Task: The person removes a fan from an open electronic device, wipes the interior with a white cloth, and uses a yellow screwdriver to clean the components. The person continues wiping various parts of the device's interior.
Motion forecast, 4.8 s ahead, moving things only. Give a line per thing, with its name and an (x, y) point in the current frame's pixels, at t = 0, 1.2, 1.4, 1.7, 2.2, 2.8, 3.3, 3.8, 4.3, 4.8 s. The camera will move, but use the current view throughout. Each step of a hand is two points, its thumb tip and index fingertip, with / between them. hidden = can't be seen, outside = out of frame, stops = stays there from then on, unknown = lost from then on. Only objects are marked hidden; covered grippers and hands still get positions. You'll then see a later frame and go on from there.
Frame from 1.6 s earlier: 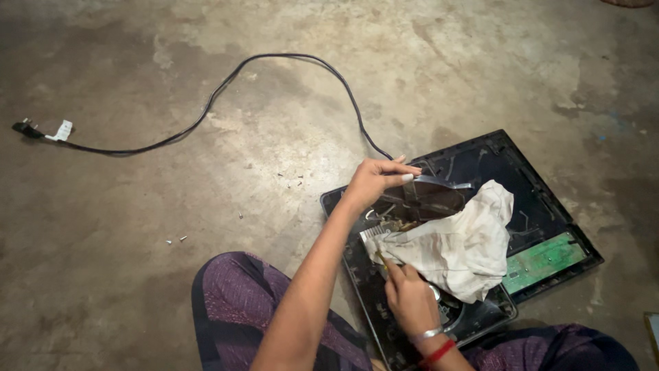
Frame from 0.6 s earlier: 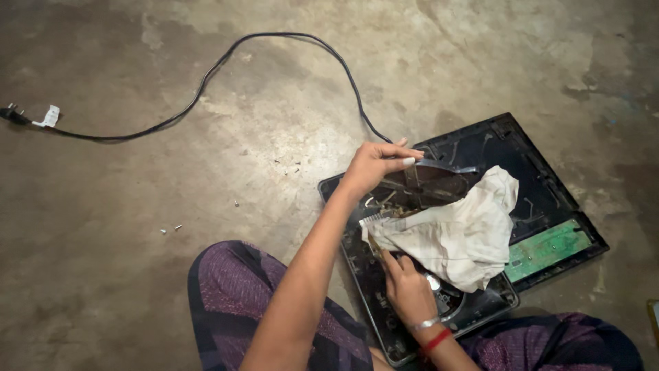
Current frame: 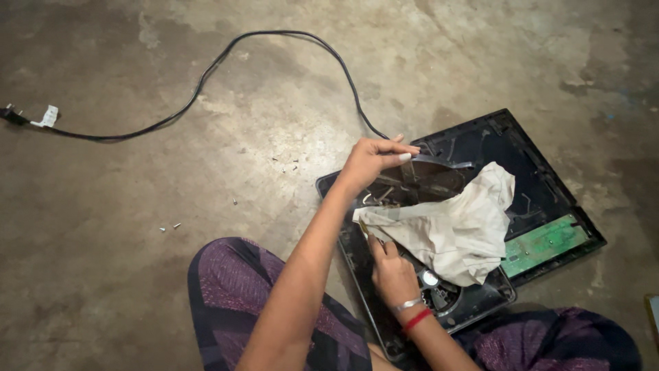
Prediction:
yellow screwdriver: (368, 234) (380, 263) (374, 242) (381, 260) (390, 264) (374, 249) (379, 256) (376, 257) (377, 247) (369, 241)
right hand: (381, 262)/(373, 233) (399, 295)/(386, 262) (386, 262)/(378, 239) (398, 288)/(385, 257) (397, 277)/(394, 260) (382, 266)/(379, 248) (388, 279)/(383, 257) (385, 279)/(380, 259) (384, 262)/(381, 244) (387, 266)/(375, 239)

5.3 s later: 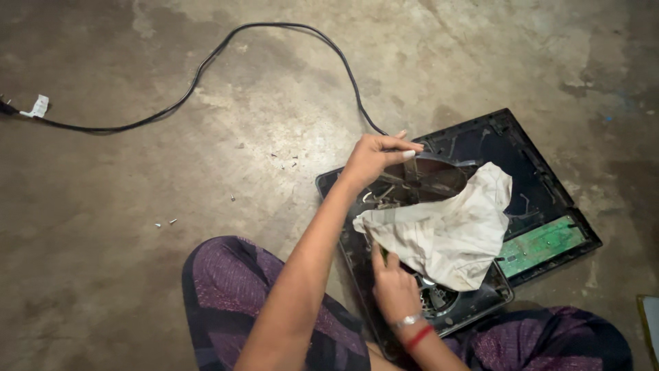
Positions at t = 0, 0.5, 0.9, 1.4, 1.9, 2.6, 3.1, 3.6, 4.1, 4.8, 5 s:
yellow screwdriver: (379, 248) (382, 248) (390, 261) (415, 239) (408, 237) (405, 252) (398, 252) (388, 248) (381, 232) (386, 248) (388, 250)
right hand: (384, 280)/(378, 242) (396, 278)/(383, 245) (394, 278)/(389, 258) (422, 250)/(418, 231) (413, 245)/(411, 227) (408, 261)/(408, 244) (399, 258)/(398, 243) (395, 261)/(391, 245) (390, 255)/(384, 238) (396, 269)/(389, 249) (397, 272)/(389, 251)

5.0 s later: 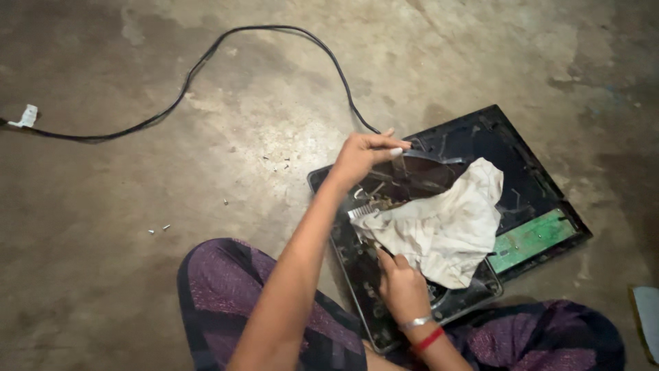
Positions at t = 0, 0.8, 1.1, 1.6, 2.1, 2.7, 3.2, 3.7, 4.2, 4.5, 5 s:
white cloth: (445, 227) (449, 230) (452, 225) (450, 223) (447, 222) (441, 222) (441, 225) (441, 223) (436, 220) (441, 213) (458, 216)
yellow screwdriver: (378, 248) (372, 239) (375, 238) (373, 234) (374, 240) (376, 241) (378, 247) (366, 226) (383, 260) (392, 212) (452, 220)
round dark fan-like disc: (412, 177) (414, 178) (417, 174) (418, 171) (417, 168) (409, 164) (407, 170) (405, 172) (405, 169) (405, 166) (407, 164)
left hand: (397, 154)/(404, 145) (397, 156)/(404, 146) (395, 154)/(403, 146) (394, 150)/(401, 141) (388, 158)/(399, 142) (373, 144)/(400, 143) (379, 148)/(400, 143) (381, 156)/(397, 139) (381, 153)/(396, 136) stops
right hand: (387, 270)/(379, 249) (383, 259)/(376, 240) (386, 261)/(380, 240) (383, 261)/(378, 238) (380, 258)/(378, 239) (384, 266)/(378, 243) (389, 274)/(379, 246) (376, 248)/(367, 226) (387, 269)/(387, 254) (377, 233)/(396, 216) (443, 233)/(454, 233)

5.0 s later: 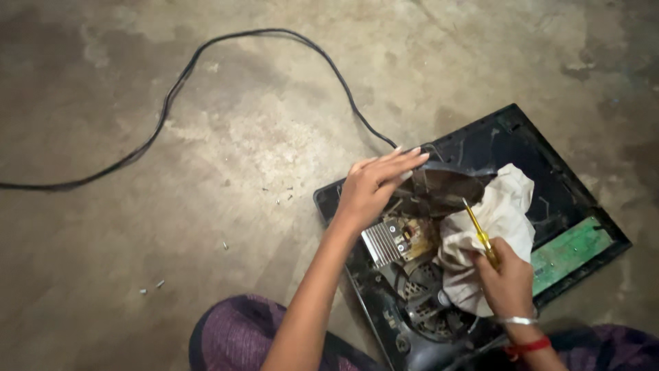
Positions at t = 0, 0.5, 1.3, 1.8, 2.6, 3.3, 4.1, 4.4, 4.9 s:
white cloth: (490, 232) (492, 236) (496, 239) (494, 241) (489, 240) (484, 243) (479, 244) (476, 244) (470, 236)
yellow screwdriver: (483, 237) (461, 251) (459, 257) (452, 254) (437, 257) (403, 244) (417, 274) (411, 269) (397, 247)
left hand: (402, 176)/(422, 155) (394, 184)/(421, 159) (397, 185)/(423, 160) (395, 186)/(424, 160) stops
right hand: (476, 253)/(486, 252) (458, 275)/(462, 261) (445, 267)/(458, 265) (433, 274)/(443, 258) (424, 281)/(422, 266) (402, 260)/(412, 247) (425, 286)/(420, 268) (421, 283)/(414, 264) (406, 261)/(403, 245)

